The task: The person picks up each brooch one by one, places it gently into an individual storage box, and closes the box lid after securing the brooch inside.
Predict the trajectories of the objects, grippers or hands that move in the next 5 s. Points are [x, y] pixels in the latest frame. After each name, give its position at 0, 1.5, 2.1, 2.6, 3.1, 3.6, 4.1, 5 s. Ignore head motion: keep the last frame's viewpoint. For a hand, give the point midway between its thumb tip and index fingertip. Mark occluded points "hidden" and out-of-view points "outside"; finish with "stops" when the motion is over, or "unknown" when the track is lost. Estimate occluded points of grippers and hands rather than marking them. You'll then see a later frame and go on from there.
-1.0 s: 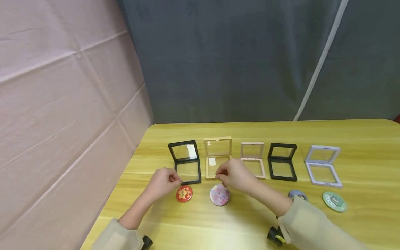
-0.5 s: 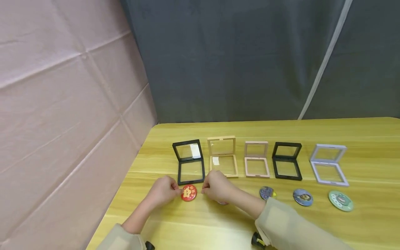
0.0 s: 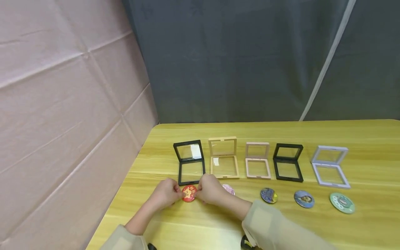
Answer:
red round brooch with yellow star: [189, 193] [190, 193] [191, 188] [191, 181] [191, 175] stops
left hand: [182, 198] [185, 193] [185, 187] [186, 182] [185, 175] stops
right hand: [197, 199] [197, 197] [196, 191] [196, 184] [196, 176] stops

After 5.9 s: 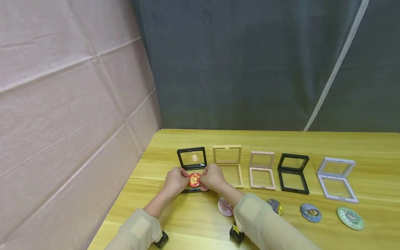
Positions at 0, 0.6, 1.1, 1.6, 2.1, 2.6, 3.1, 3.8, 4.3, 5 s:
large black hinged display box: [193, 169] [193, 169] [193, 169] [194, 170] [193, 172] [194, 178] stops
left hand: [188, 181] [185, 179] [174, 149] [180, 151] [179, 155] [181, 166] [182, 173] [186, 181] stops
right hand: [200, 181] [201, 181] [204, 185] [205, 187] [206, 188] stops

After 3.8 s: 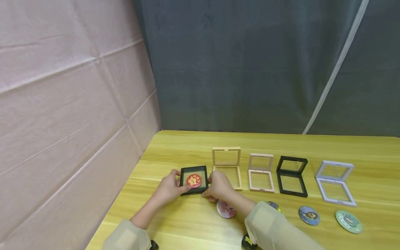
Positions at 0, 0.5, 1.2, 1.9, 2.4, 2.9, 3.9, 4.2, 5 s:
pink round brooch: [226, 208] [226, 208] [226, 208] [226, 208] [226, 208] [226, 208] [228, 207] [227, 204] [227, 191]
left hand: [185, 182] [185, 180] [185, 181] [185, 180] [187, 182] [211, 197] [220, 208] [219, 205] [219, 192]
right hand: [205, 192] [205, 192] [205, 191] [206, 191] [213, 191] [234, 196] [236, 213] [235, 209] [236, 193]

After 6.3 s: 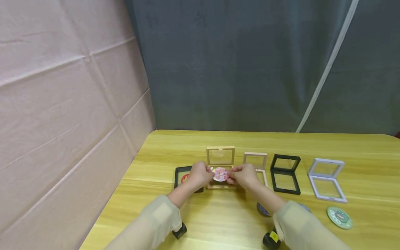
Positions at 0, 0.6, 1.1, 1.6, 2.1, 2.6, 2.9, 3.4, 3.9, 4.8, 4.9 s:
left hand: [213, 178] [212, 176] [210, 177] [211, 177] [212, 177] [210, 176] [208, 174] [202, 155] [211, 154] [213, 174] [213, 176]
right hand: [228, 175] [229, 175] [228, 175] [228, 176] [228, 177] [228, 176] [228, 176] [231, 188] stops

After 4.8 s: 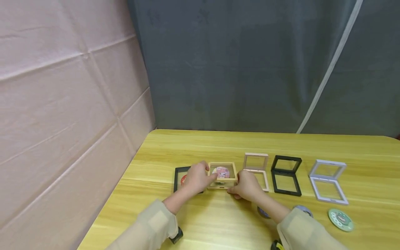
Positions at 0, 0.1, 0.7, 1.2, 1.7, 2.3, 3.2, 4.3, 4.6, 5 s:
blue and yellow round brooch: [265, 210] [265, 210] [265, 210] [265, 210] [265, 210] [265, 210] [265, 210] [266, 208] [265, 207] [261, 200]
left hand: [213, 175] [213, 176] [214, 179] [214, 182] [215, 181] [215, 180] [226, 191] [259, 212] [258, 209] [255, 200]
right hand: [233, 191] [232, 191] [231, 191] [232, 191] [232, 191] [232, 192] [259, 196] [272, 212] [272, 210] [268, 203]

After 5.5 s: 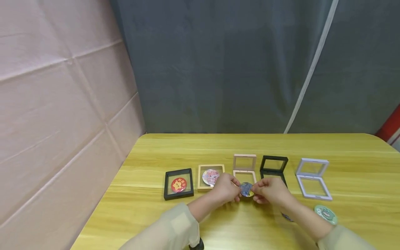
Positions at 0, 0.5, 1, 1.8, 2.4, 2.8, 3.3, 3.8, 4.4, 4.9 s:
blue and yellow round brooch: [247, 190] [245, 185] [246, 181] stops
left hand: [241, 191] [240, 186] [240, 183] [238, 182] [236, 182] [237, 182] [237, 182] [238, 182] [240, 183] [236, 176]
right hand: [253, 192] [252, 187] [253, 184] [251, 181] [251, 181] [251, 181] [250, 181] [251, 181] [251, 182] [254, 182]

